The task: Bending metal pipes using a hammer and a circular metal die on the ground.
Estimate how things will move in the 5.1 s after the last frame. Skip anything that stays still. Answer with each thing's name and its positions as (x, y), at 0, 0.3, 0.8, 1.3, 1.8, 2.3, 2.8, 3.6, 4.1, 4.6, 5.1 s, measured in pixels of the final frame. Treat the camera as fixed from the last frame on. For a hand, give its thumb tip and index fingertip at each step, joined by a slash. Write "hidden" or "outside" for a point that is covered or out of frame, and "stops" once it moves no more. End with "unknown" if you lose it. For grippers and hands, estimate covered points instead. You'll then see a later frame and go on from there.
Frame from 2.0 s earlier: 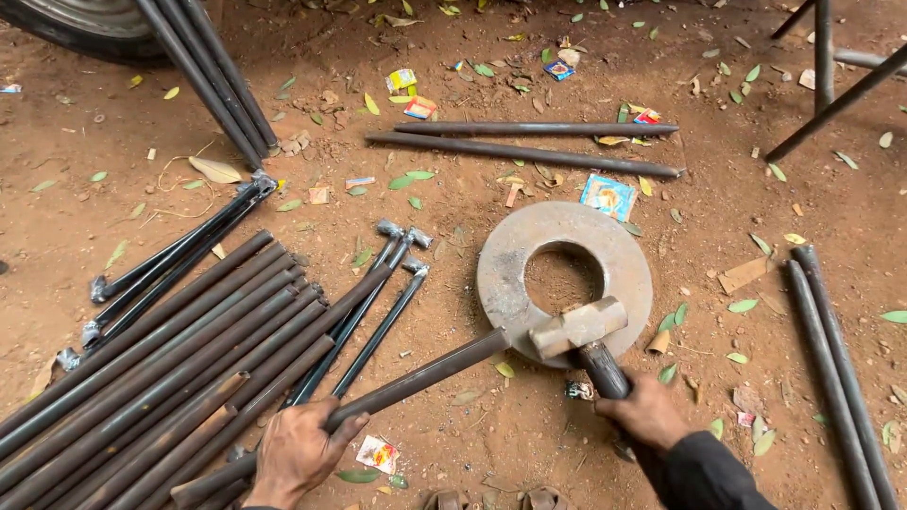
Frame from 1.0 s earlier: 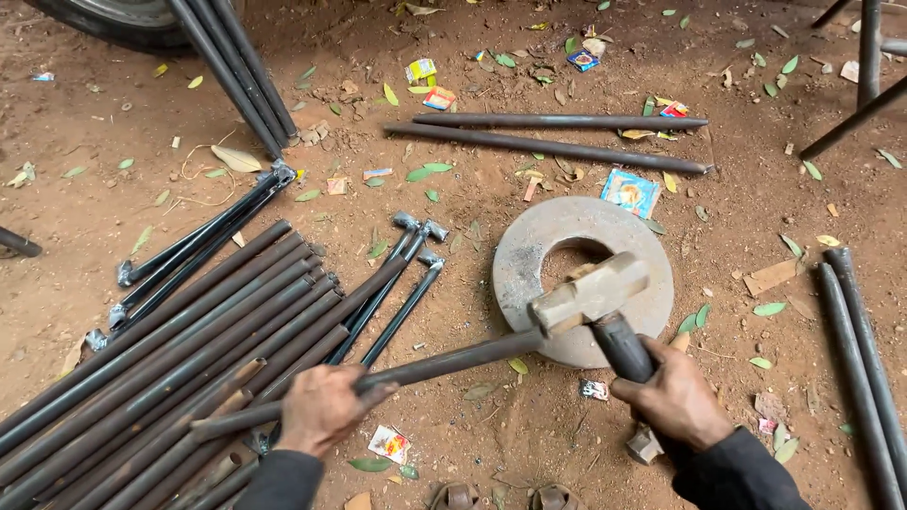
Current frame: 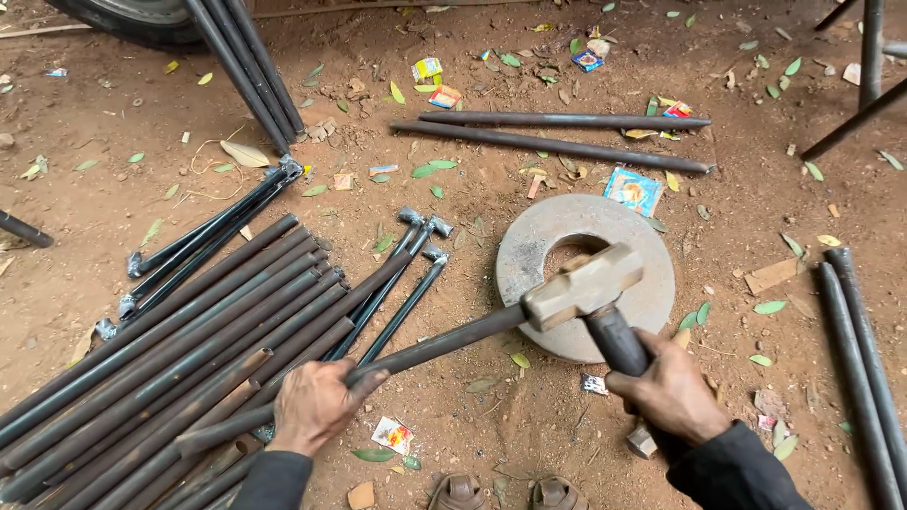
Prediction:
sledgehammer with black handle: (612, 334) (614, 360) (611, 376) (606, 372) (608, 379) (615, 293) (653, 212) (655, 229) (633, 217) (597, 256) (585, 321)
dark metal pipe: (354, 377) (354, 380) (370, 376) (387, 377) (391, 374) (360, 381) (358, 374) stops
left hand: (382, 381)/(355, 392) (398, 371)/(368, 389) (419, 365)/(380, 379) (417, 366)/(383, 391) (421, 364)/(389, 386) (410, 356)/(374, 378) stops
right hand: (609, 380)/(628, 335) (612, 402)/(626, 372) (616, 408)/(613, 408) (616, 400)/(605, 400) (614, 429)/(600, 410) (593, 354)/(613, 306) (621, 295)/(639, 248) (606, 301)/(619, 287) (611, 294)/(622, 263) (594, 318)/(605, 292) (581, 380)/(599, 357)

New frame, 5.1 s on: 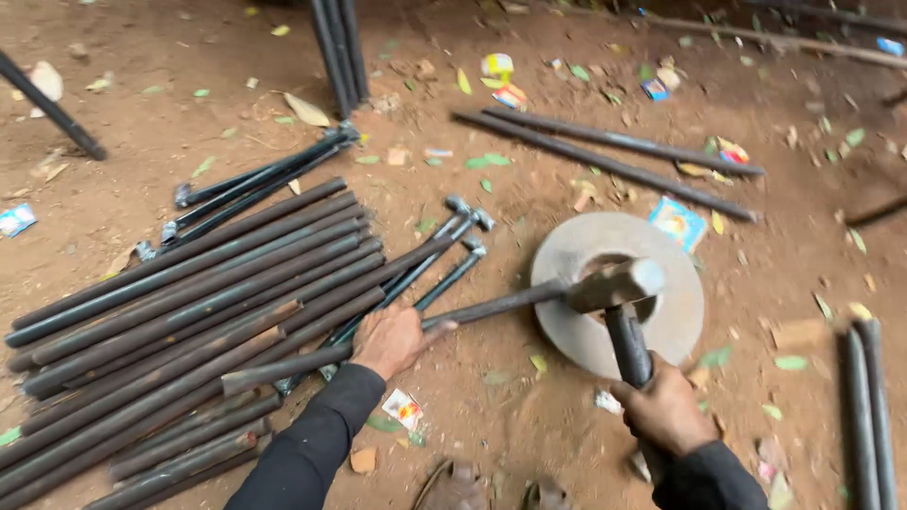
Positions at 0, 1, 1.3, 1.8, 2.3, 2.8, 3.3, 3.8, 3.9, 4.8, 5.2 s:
sledgehammer with black handle: (625, 333) (626, 360) (631, 355) (694, 287) (644, 300) (621, 304) (621, 310) (637, 381) (642, 376) (638, 384) (628, 381)
dark metal pipe: (397, 334) (413, 330) (430, 330) (399, 337) (404, 336) (392, 338) (391, 344) (414, 346) (419, 341) (431, 374) (439, 369)
left hand: (454, 329)/(408, 341) (448, 336)/(407, 347) (451, 337)/(413, 349) (450, 331)/(405, 340) (457, 330)/(417, 337) (462, 334)/(422, 338) (458, 336)/(419, 339) (470, 339)/(442, 344) (467, 339)/(443, 343) (434, 389)/(425, 357) (426, 392)/(419, 369)
right hand: (612, 388)/(631, 371) (621, 411)/(646, 384) (628, 409)/(652, 388) (671, 356)/(687, 329) (627, 350)/(634, 335) (616, 350)/(632, 332) (613, 354)/(623, 338) (622, 420)/(630, 413) (623, 417)/(632, 411) (618, 426)/(618, 434) (610, 421)/(613, 429)

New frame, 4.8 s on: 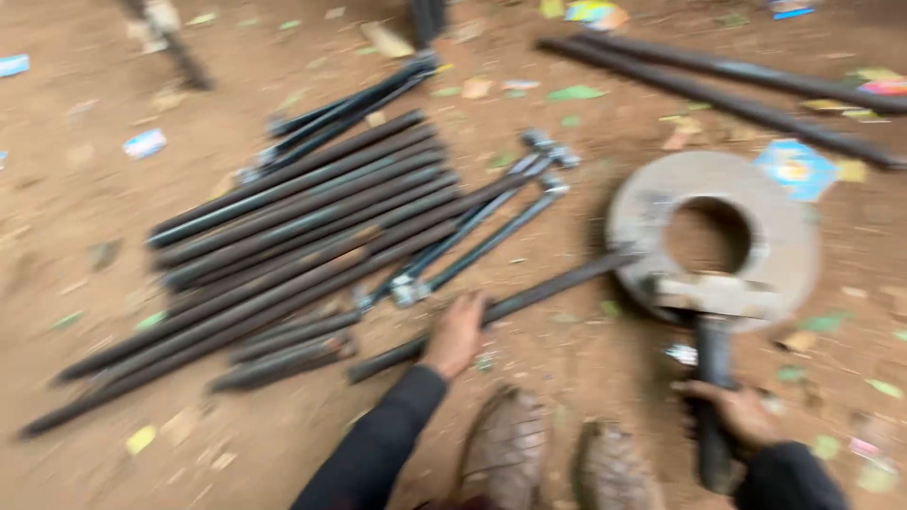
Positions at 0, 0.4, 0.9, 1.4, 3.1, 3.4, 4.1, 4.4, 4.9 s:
sledgehammer with black handle: (713, 347) (701, 343) (701, 346) (693, 347) hidden (718, 357) (714, 340) stops
dark metal pipe: (489, 315) (494, 312) (478, 317) (469, 324) (661, 82) (697, 80) stops
metal pipe with rusty end: (234, 320) (234, 320) (234, 320) (234, 320) (234, 320) (234, 320) (229, 320) (248, 318) (512, 230)
left hand: (493, 327)/(487, 296) (485, 329)/(479, 307) (489, 333)/(470, 302) (472, 341)/(458, 311) (687, 94)/(677, 37) (529, 220)/(519, 202) (328, 301)/(299, 277) (336, 292)/(320, 271) (566, 252)/(556, 227)
right hand: (682, 387)/(682, 395) (674, 381)/(676, 389) (675, 386)/(674, 397) (713, 357)/(711, 357) unknown

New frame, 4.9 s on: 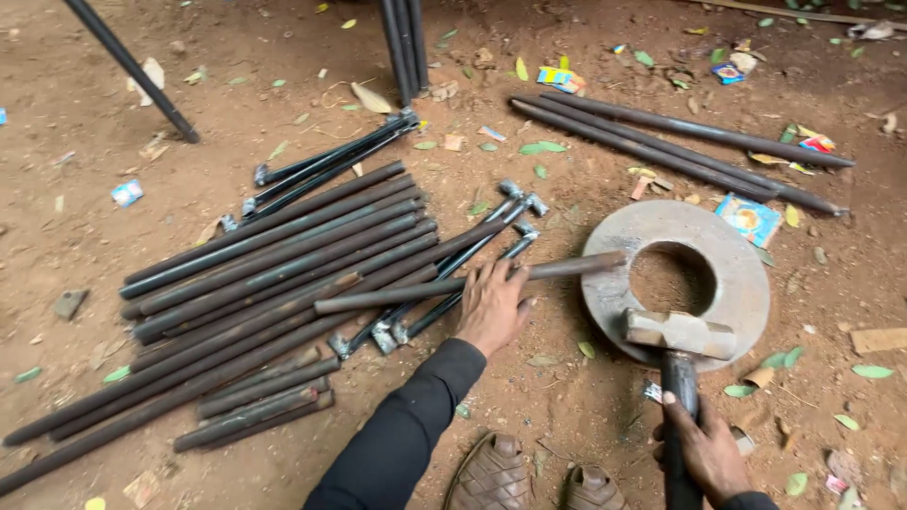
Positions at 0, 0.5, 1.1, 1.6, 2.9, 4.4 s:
sledgehammer with black handle: (679, 380) (677, 381) (686, 369) (684, 363) (858, 226) (672, 300)
metal pipe with rusty end: (471, 283) (464, 297) (443, 329) (438, 338) (445, 333) (438, 327)
left hand: (530, 300)/(521, 275) (438, 316)/(436, 287) (451, 345)/(430, 332) (453, 351)/(429, 339) (466, 337)/(438, 331) (459, 339)/(435, 335)
right hand: (668, 397)/(676, 399) (679, 399)/(684, 404) (681, 414)/(663, 399) (669, 414)/(667, 400) (775, 287)/(801, 256) (659, 353)/(682, 332)

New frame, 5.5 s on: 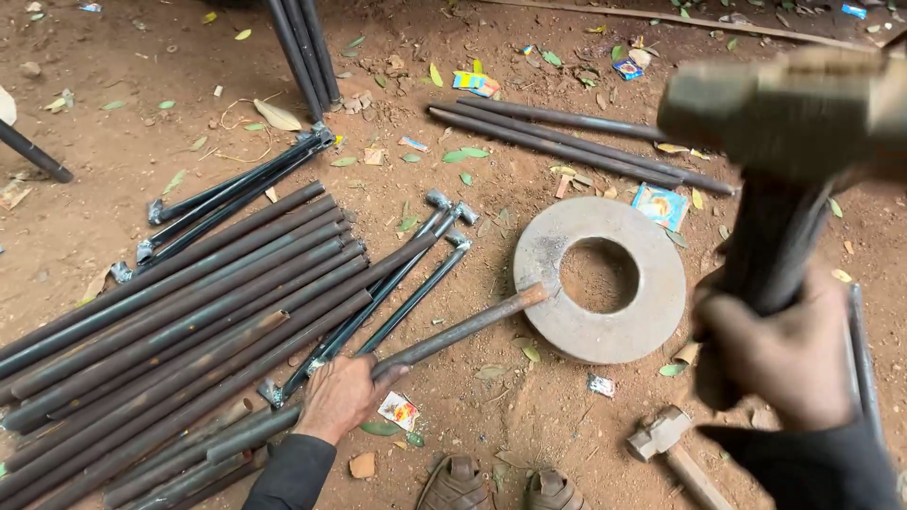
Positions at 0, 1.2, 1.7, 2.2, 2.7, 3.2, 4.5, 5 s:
sledgehammer with black handle: (772, 234) (622, 275) (635, 355) (779, 384) (779, 384) (725, 349) (703, 297) (710, 303)
metal pipe with rusty end: (378, 371) (371, 366) (347, 362) (309, 295) (475, 338) (384, 357) (375, 355) (374, 353)
left hand: (406, 370)/(374, 383) (400, 371)/(364, 381) (362, 372)/(341, 363) (411, 315)/(411, 317) (505, 358)/(472, 340) (414, 355)/(387, 366) (400, 354)/(381, 357) (403, 352)/(381, 363)
right hand: (700, 300)/(713, 267) (608, 334)/(623, 304) (624, 405)/(633, 384) (587, 337)/(606, 279) (529, 330)/(518, 309) (606, 339)/(627, 307) (653, 324)/(670, 306) (654, 335)/(680, 311)

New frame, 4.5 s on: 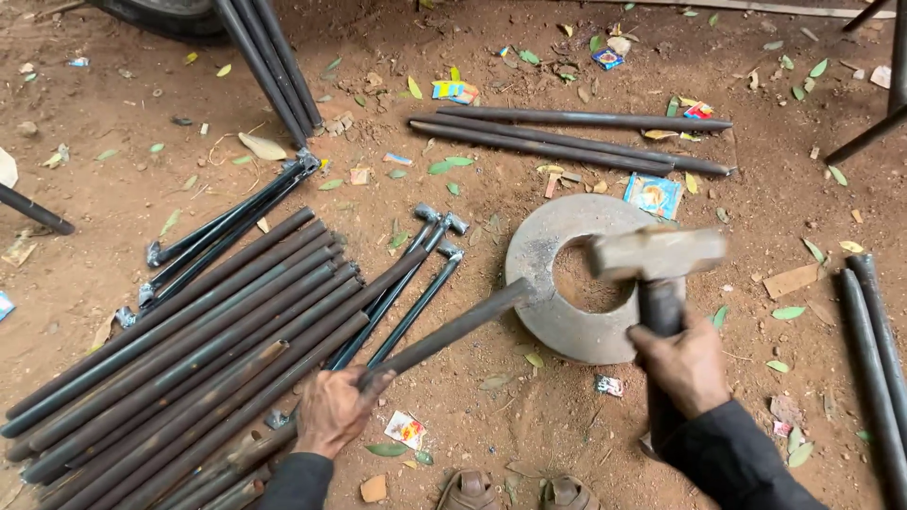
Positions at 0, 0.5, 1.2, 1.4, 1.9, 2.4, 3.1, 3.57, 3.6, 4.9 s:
sledgehammer with black handle: (660, 309) (668, 315) (605, 381) (602, 385) (581, 390) (585, 393) (621, 280) (658, 193) (687, 183) (587, 245)
metal pipe with rusty end: (361, 384) (359, 383) (368, 374) (376, 371) (389, 375) (392, 373) (371, 375) (372, 364) (374, 364) (364, 370)
left hand: (383, 382)/(370, 384) (385, 380)/(370, 391) (410, 360)/(373, 386) (415, 359)/(377, 375) (411, 367)/(378, 396) (410, 366)/(378, 393) (412, 357)/(370, 390) stops
right hand: (635, 328)/(654, 307) (638, 340)/(664, 311) (603, 404)/(625, 374) (597, 406)/(617, 380) (613, 405)/(603, 402) (614, 411)/(604, 411) (619, 306)/(634, 272) (656, 262)/(672, 215) (670, 252)/(688, 208) (611, 299)/(625, 254)

